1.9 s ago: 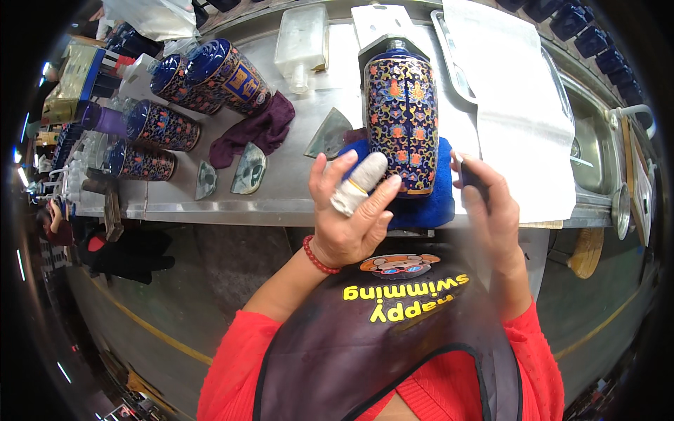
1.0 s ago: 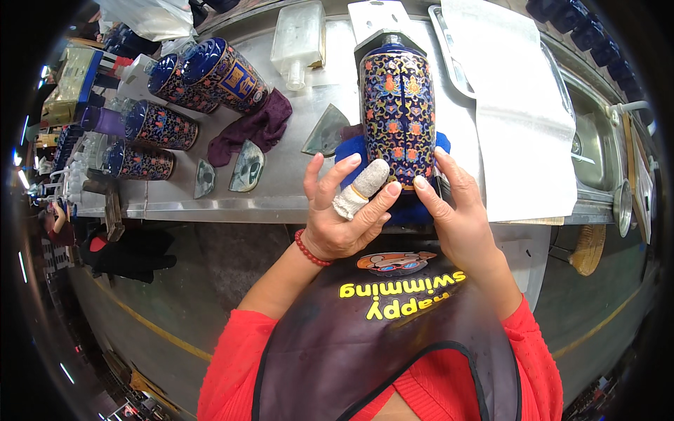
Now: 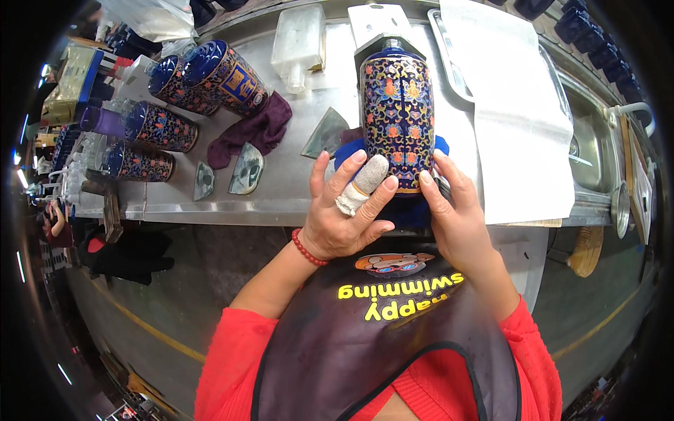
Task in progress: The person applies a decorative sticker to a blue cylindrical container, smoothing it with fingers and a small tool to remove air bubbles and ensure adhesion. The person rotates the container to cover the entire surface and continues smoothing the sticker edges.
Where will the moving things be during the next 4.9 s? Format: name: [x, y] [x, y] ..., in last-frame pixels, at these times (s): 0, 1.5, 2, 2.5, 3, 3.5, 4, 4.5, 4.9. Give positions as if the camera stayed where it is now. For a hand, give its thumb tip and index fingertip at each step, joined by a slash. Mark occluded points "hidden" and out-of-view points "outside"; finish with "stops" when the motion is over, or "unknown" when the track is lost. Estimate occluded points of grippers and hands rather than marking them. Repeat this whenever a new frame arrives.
black scraper with pale edge: hidden hidden hidden [472, 172] [438, 143] [434, 144] [417, 145] [418, 138] [418, 133]
left hand: [394, 224]/[394, 179] [409, 223]/[390, 140] [402, 200]/[389, 127] [384, 156]/[376, 132] [383, 144]/[387, 136] [388, 146]/[383, 130] [387, 146]/[379, 126] [392, 147]/[383, 125] [388, 143]/[382, 123]

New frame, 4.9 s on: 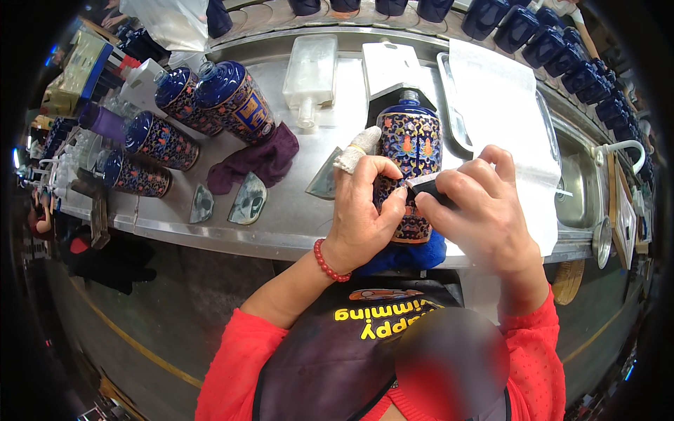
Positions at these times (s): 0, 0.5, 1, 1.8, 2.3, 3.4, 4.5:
blue bottle with floral decal: [409, 171] [408, 170] [416, 146] [409, 172] stops
black scraper with pale edge: [428, 188] [441, 193] [472, 199] [446, 219] [440, 212] [451, 214] [446, 194]
left hand: [394, 191]/[391, 172] [400, 187]/[392, 172] [425, 190]/[411, 164] [397, 218]/[400, 184] [402, 219]/[404, 184] [403, 215]/[408, 184] [407, 218]/[398, 160]
right hand: [438, 218]/[435, 203] [452, 217]/[442, 205] [466, 205]/[469, 190] [447, 202]/[445, 187] [439, 193]/[438, 181] [452, 196]/[451, 182] [420, 223]/[424, 175]

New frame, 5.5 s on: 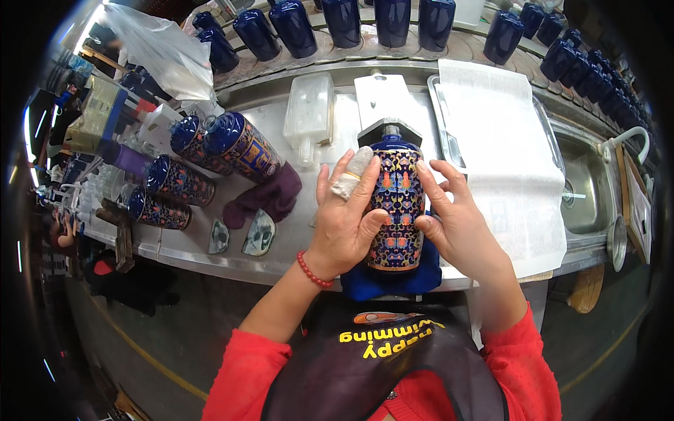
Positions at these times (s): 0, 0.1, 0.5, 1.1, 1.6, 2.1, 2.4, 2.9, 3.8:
left hand: [391, 219]/[377, 163] [397, 217]/[381, 161] [405, 213]/[386, 154] [407, 216]/[387, 154] [405, 212]/[383, 153] [406, 213]/[385, 153] [406, 211]/[386, 151] [379, 165]/[390, 142] [386, 157]/[385, 146]
right hand: [412, 224]/[414, 170] [407, 220]/[410, 165] [407, 215]/[409, 160] [409, 216]/[407, 159] [408, 219]/[408, 162] [406, 221]/[408, 158] [413, 220]/[413, 155] [456, 166]/[458, 150] [453, 175]/[454, 161]

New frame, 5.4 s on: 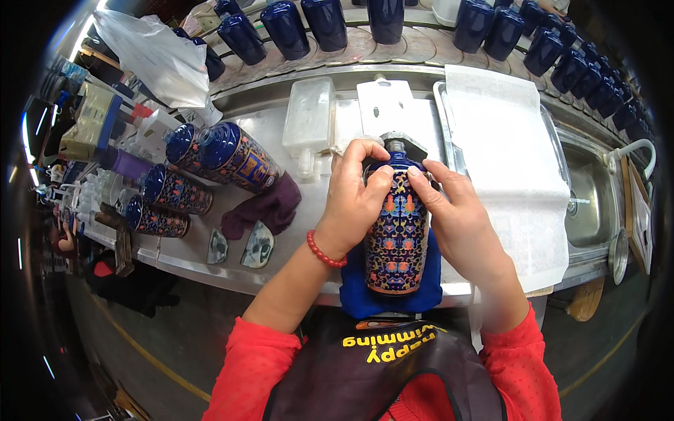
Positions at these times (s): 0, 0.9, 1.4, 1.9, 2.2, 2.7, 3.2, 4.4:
left hand: [384, 171]/[381, 159] [387, 172]/[383, 158] [374, 181]/[373, 153] [395, 229]/[392, 182] [400, 229]/[391, 178] [400, 248]/[390, 184] [399, 256]/[389, 188] [397, 287]/[390, 206]
right hand: [436, 211]/[412, 172] [440, 209]/[410, 169] [443, 202]/[410, 170] [415, 231]/[410, 183] [414, 235]/[409, 185] [414, 243]/[412, 193] [415, 249]/[411, 197] [405, 277]/[407, 219]

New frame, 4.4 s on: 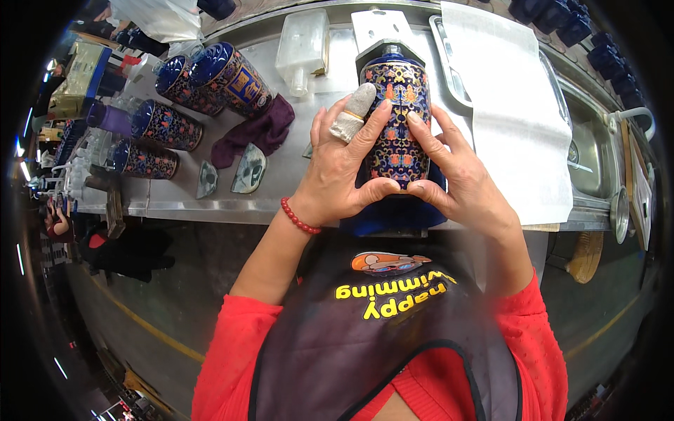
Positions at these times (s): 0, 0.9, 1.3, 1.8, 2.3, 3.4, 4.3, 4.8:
black scraper with pale edge: hidden hidden hidden [464, 162] [402, 95] hidden hidden hidden
left hand: [400, 194]/[389, 105] [399, 221]/[375, 129] [419, 242]/[415, 186] [390, 231]/[380, 189] [392, 217]/[385, 179] unknown
right hand: [408, 188]/[408, 122] [407, 192]/[411, 120] [419, 183]/[424, 111] [454, 154]/[468, 145] [386, 120]/[389, 105] [434, 140]/[421, 97] [428, 150]/[409, 101] [425, 158]/[405, 111]

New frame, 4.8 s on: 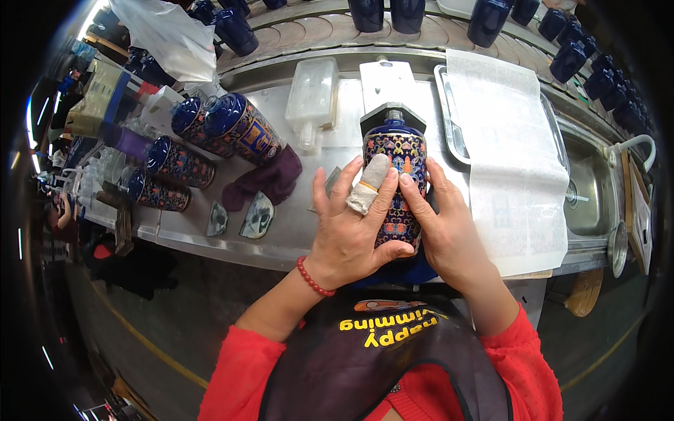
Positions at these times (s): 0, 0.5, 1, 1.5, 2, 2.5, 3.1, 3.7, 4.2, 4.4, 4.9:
left hand: [414, 252]/[393, 173] [408, 254]/[388, 186] [407, 253]/[390, 191] [407, 263]/[391, 201] [412, 246]/[393, 180] [411, 240]/[390, 171] [409, 229]/[386, 159] [418, 221]/[395, 140] [416, 211]/[389, 138] [416, 212]/[389, 135] [422, 230]/[401, 146]
right hand: [420, 218]/[403, 176] [424, 225]/[407, 182] [427, 224]/[411, 184] [427, 227]/[411, 185] [426, 226]/[410, 185] [432, 216]/[408, 173] [433, 207]/[408, 164] [435, 205]/[412, 159] [433, 187]/[410, 140] [434, 187]/[411, 141] [438, 184]/[419, 139]

